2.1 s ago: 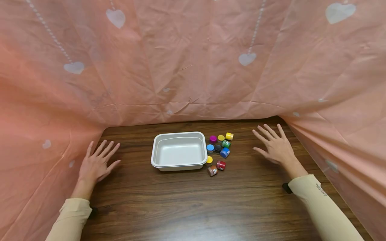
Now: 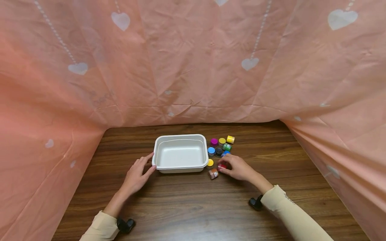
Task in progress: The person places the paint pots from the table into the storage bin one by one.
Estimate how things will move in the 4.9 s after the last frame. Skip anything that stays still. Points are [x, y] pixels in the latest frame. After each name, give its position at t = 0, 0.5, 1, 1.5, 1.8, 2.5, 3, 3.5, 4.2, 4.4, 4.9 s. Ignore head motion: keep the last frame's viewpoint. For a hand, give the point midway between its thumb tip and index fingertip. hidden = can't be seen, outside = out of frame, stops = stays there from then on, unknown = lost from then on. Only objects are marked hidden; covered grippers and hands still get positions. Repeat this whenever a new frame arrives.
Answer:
red paint pot: [222, 167] [222, 167] [222, 167] [223, 167] [224, 164] [224, 153] [216, 148] [204, 145] [184, 143] [180, 142] [174, 142]
right hand: [222, 168] [223, 167] [223, 167] [224, 167] [225, 164] [224, 152] [217, 148] [205, 144] [185, 141] [182, 141] [176, 140]

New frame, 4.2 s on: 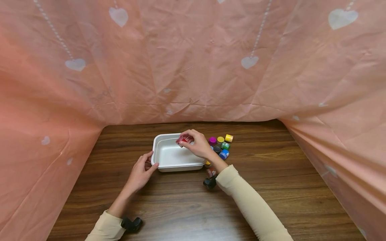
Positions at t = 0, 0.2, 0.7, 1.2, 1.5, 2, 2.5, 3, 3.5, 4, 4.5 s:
red paint pot: [182, 141] [179, 141] [172, 140] [169, 141] [169, 142] [165, 145] [165, 146] [165, 147] stops
right hand: [183, 140] [180, 139] [175, 139] [172, 139] [172, 140] [168, 144] [167, 146] stops

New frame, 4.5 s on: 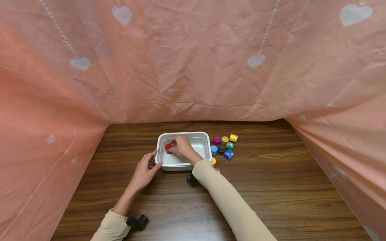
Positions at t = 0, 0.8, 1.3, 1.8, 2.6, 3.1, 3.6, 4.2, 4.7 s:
brown paint pot: hidden hidden [216, 172] [216, 172] [216, 172] [216, 172] [216, 173] [217, 174] [215, 165]
right hand: [173, 147] [182, 142] [201, 142] [218, 154] [218, 169] [217, 173] [217, 174] [218, 175] [214, 165]

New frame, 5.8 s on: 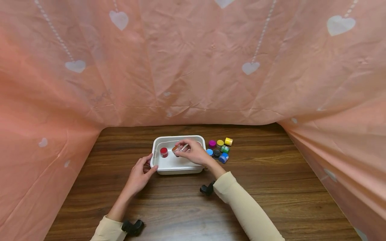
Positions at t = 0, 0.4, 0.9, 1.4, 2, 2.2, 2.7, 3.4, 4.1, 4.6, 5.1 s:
brown paint pot: [178, 150] [169, 150] [165, 150] [165, 152] [166, 155] [166, 155] [164, 156] stops
right hand: [178, 150] [170, 149] [165, 151] [165, 154] [168, 157] [168, 158] [167, 157] [169, 154] [200, 145] [214, 155] [212, 165]

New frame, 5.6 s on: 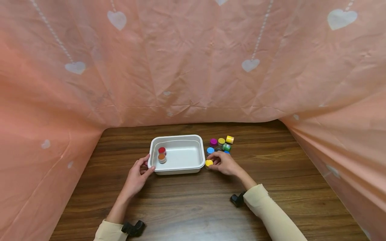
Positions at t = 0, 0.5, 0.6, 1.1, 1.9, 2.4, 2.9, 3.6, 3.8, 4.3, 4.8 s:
yellow paint pot: [209, 164] [209, 165] [209, 165] [215, 157] [209, 149] [205, 145] [207, 141] [198, 142] [194, 143] [183, 146] [174, 150]
right hand: [212, 164] [212, 165] [213, 164] [219, 155] [214, 148] [210, 143] [207, 140] [198, 142] [195, 142] [185, 145] [176, 148]

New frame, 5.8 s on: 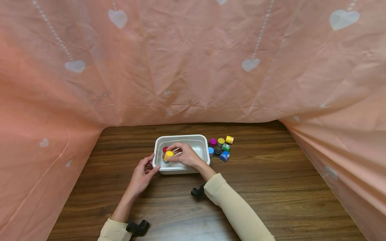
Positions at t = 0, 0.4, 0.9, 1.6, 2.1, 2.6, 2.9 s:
yellow paint pot: [169, 156] [169, 158] [167, 161] [167, 163] stops
right hand: [170, 155] [170, 158] [169, 161] [169, 164] [170, 165] [169, 164] [170, 162]

